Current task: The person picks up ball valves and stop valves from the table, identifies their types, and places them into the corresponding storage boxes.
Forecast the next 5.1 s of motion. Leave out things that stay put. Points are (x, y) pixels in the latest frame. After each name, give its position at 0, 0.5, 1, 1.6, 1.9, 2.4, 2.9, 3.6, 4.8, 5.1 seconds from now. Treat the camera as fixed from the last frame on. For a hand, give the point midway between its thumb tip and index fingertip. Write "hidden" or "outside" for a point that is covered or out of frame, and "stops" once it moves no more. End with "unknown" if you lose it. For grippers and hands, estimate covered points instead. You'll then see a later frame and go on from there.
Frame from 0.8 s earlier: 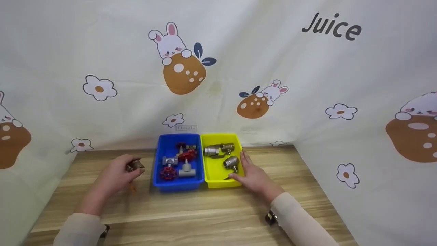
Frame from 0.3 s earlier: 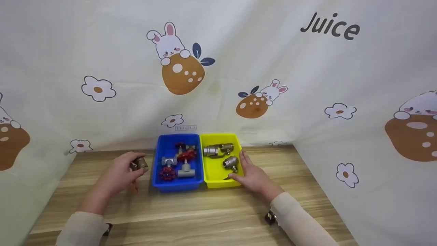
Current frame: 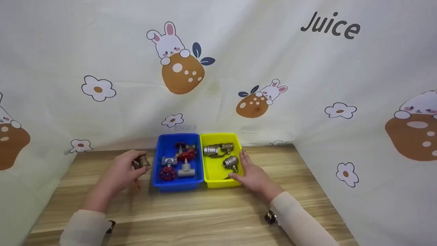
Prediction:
brass ball valve with orange lever: (141, 163) (147, 161) (157, 159) (166, 156) (173, 155) (183, 154) (192, 154) (204, 152) (219, 146) (219, 147)
left hand: (146, 162) (153, 160) (162, 159) (169, 157) (176, 156) (187, 156) (196, 155) (208, 154) (223, 148) (222, 150)

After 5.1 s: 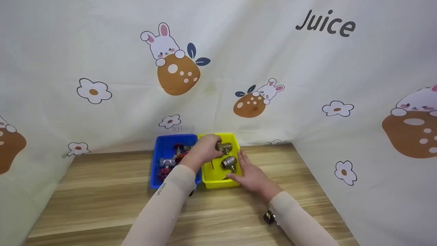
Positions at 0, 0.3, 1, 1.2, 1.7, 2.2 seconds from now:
brass ball valve with orange lever: (217, 147) (218, 146) (217, 146) (218, 147) (216, 153) (215, 157)
left hand: (220, 151) (221, 151) (220, 151) (220, 153) (219, 160) (218, 164)

